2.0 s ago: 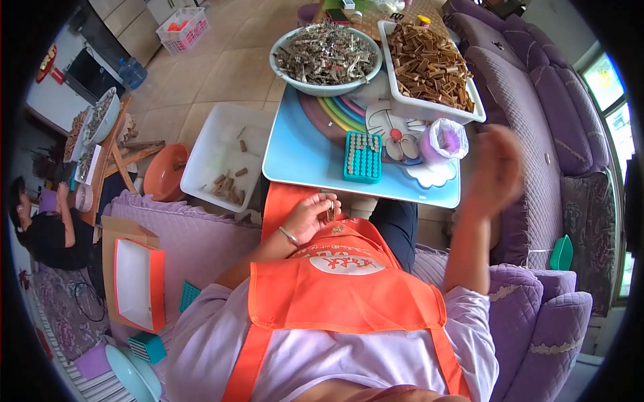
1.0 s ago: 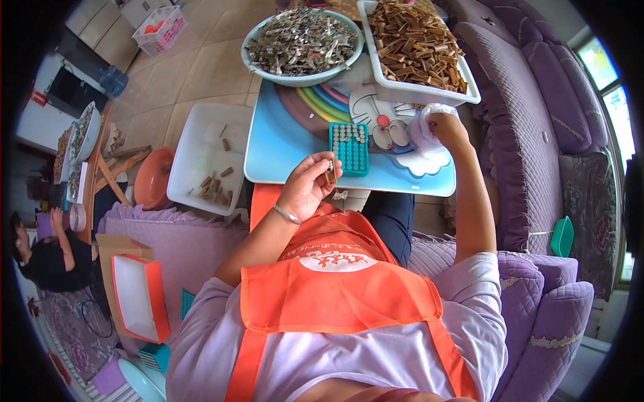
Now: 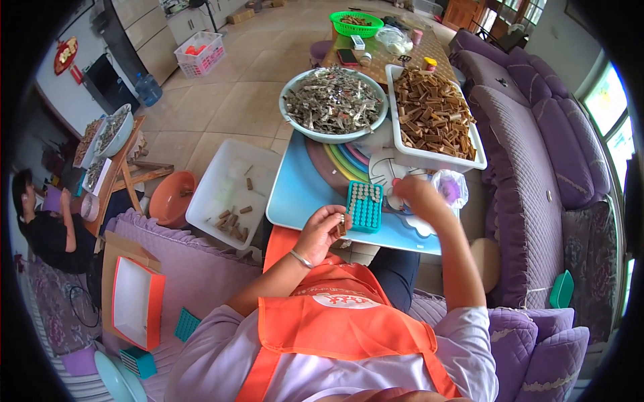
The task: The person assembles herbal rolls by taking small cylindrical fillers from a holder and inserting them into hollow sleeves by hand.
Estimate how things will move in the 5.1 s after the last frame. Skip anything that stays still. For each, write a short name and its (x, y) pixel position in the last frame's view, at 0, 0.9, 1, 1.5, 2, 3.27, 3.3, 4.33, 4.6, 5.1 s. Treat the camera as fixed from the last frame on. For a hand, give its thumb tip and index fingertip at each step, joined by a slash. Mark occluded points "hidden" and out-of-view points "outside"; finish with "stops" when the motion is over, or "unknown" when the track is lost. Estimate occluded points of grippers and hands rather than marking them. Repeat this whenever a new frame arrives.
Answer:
brown roll piece with metal insert: (340, 228) (348, 231) (349, 233) (353, 226) (349, 221) (363, 232) (361, 230) (360, 239) stops
brown hollow sleeve: hidden (357, 221) (357, 222) (363, 216) (357, 222) (363, 232) (361, 230) (360, 239) stops
left hand: (337, 215)/(342, 210) (344, 217)/(348, 211) (345, 220)/(349, 214) (350, 219)/(350, 209) (356, 227)/(352, 211) (356, 227)/(359, 220) (352, 222)/(357, 217) (352, 229)/(359, 223) stops
right hand: (403, 194)/(396, 193) (359, 233)/(360, 214) (360, 234)/(361, 216) (363, 228)/(370, 211) (358, 235)/(361, 222) (377, 242)/(382, 230) (383, 239)/(387, 228) (452, 184)/(452, 182) (458, 184)/(459, 183) (386, 225)/(390, 221)

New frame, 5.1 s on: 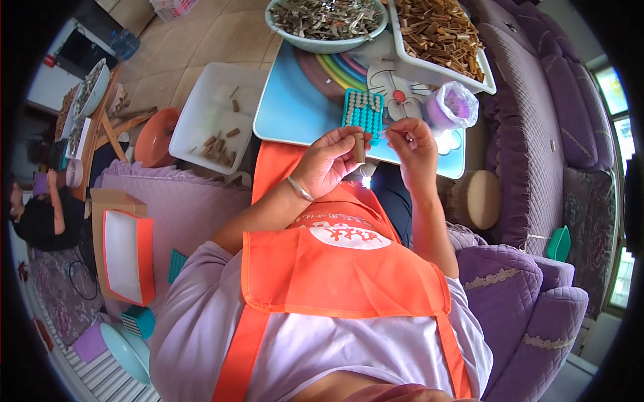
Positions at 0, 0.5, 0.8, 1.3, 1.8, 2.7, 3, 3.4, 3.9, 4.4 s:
brown roll piece with metal insert: (359, 149) (355, 152) (355, 152) (355, 152) (355, 156) (345, 152) (336, 151) (212, 134) hidden hidden
brown hollow sleeve: (359, 149) (355, 152) (355, 152) (355, 152) (355, 156) (345, 152) (336, 151) (212, 134) hidden hidden
left hand: (349, 136)/(359, 131) (349, 140)/(356, 132) (349, 139)/(355, 133) (348, 140)/(355, 135) (351, 146)/(357, 139) (341, 137)/(343, 133) (332, 137)/(335, 133) (207, 132)/(210, 129) (223, 121)/(218, 117) (349, 105)/(353, 101)
right hand: (388, 133)/(394, 128) (374, 148)/(373, 142) (372, 147)/(372, 144) (373, 146)/(371, 140) (368, 150)/(368, 145) (360, 147)/(359, 141) (353, 141)/(353, 137) (539, 271)/(528, 276) (459, 57)/(457, 52) (449, 57)/(447, 56)

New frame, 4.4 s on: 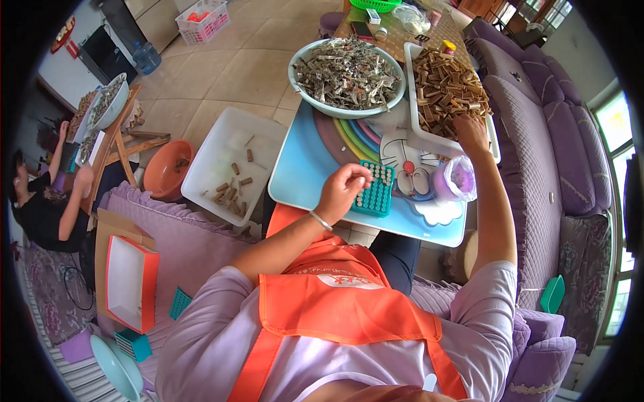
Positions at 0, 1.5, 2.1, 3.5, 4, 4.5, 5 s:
thin metal strip: hidden hidden (386, 30) hidden (377, 186) (378, 197) (380, 206)
left hand: (364, 179)/(368, 175) (324, 243)/(326, 234) (334, 265)/(346, 252) (340, 213)/(346, 201) (368, 212)/(375, 198) (360, 227)/(367, 214) (360, 240)/(368, 230)
right hand: (461, 127)/(459, 125) (354, 48)/(355, 39) (389, 28)/(391, 24) (423, 116)/(422, 111) (380, 185)/(375, 175) (376, 199)/(373, 198) (378, 209)/(375, 210)

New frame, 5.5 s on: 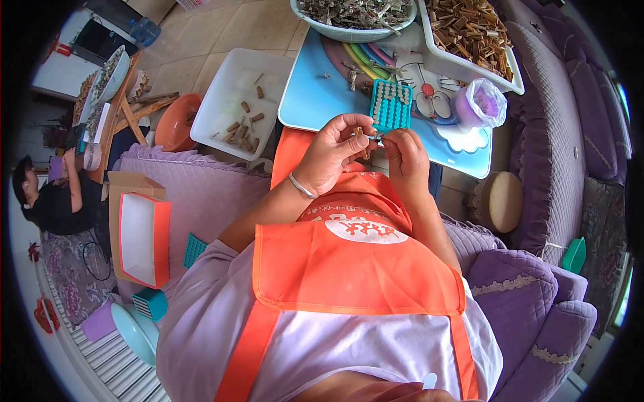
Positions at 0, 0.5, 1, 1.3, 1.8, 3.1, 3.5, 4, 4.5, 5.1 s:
thin metal strip: (371, 138) (369, 144) (362, 138) (361, 137) (369, 147) (363, 157) hidden hidden hidden (358, 165)
left hand: (364, 137)/(367, 123) (370, 151)/(375, 132) (361, 139)/(371, 123) (360, 138)/(372, 122) (363, 137)/(368, 126) (361, 126)/(364, 120) (361, 129)/(364, 123) (366, 135)/(368, 131) (361, 129)/(365, 124) (366, 136)/(370, 133)
right hand: (386, 142)/(388, 140) (371, 152)/(374, 151) (365, 156)/(367, 139) (365, 154)/(368, 137) (375, 158)/(378, 143) (383, 119)/(379, 115) (372, 135)/(374, 129) (374, 141)/(373, 134) (381, 125)/(381, 120) (375, 139)/(374, 135)

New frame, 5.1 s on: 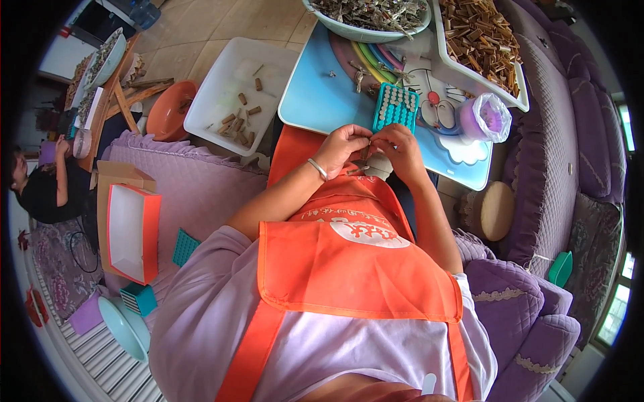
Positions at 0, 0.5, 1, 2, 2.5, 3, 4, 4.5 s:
thin metal strip: (357, 169) (361, 164) hidden hidden hidden hidden (333, 188) (331, 194)
left hand: (368, 140)/(372, 137) (364, 133)/(369, 129) (359, 144)/(362, 138) (343, 169)/(348, 162) (346, 167)/(350, 163) (343, 163)/(347, 162) (339, 158)/(343, 160) (340, 166)/(344, 164)
right hand: (378, 144)/(377, 140) (385, 121)/(384, 117) (369, 149)/(369, 144) (347, 167)/(353, 164) (351, 166)/(355, 166) (352, 168)/(356, 168) (392, 148)/(381, 147) (396, 149)/(385, 148)

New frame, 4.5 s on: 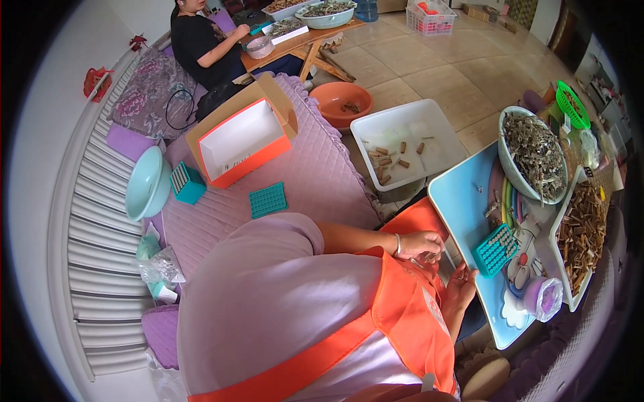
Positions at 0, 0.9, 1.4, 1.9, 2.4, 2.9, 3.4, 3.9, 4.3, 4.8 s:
brown roll piece: hidden (433, 252) (455, 251) (447, 239) (483, 247) (484, 252) (495, 248) (496, 251) stops
thin metal strip: (417, 263) (419, 260) (439, 263) (436, 253) (472, 266) (467, 274) (481, 272) (482, 274) stops
brown hollow sleeve: hidden hidden hidden hidden hidden (532, 256) (500, 260) stops
teal filler holder: (496, 250) (496, 250) (496, 250) (475, 255) (482, 266) stops
blue cartoon folding table: (502, 233) (483, 247) (490, 248) stops
left hand: (440, 249)/(443, 250) (439, 245)/(444, 245) (463, 242)/(466, 242) (454, 228)/(457, 228) (487, 235)/(492, 234) (482, 246)/(486, 243) (495, 247)/(499, 240) (495, 257)/(501, 240) (495, 259)/(503, 241) (497, 266)/(504, 245)
right hand: (478, 270)/(472, 264) (448, 286)/(445, 281) (477, 286)/(488, 283) (474, 268)/(485, 266) (561, 258)/(563, 254) (534, 262)/(540, 250) (493, 273)/(504, 264) stops

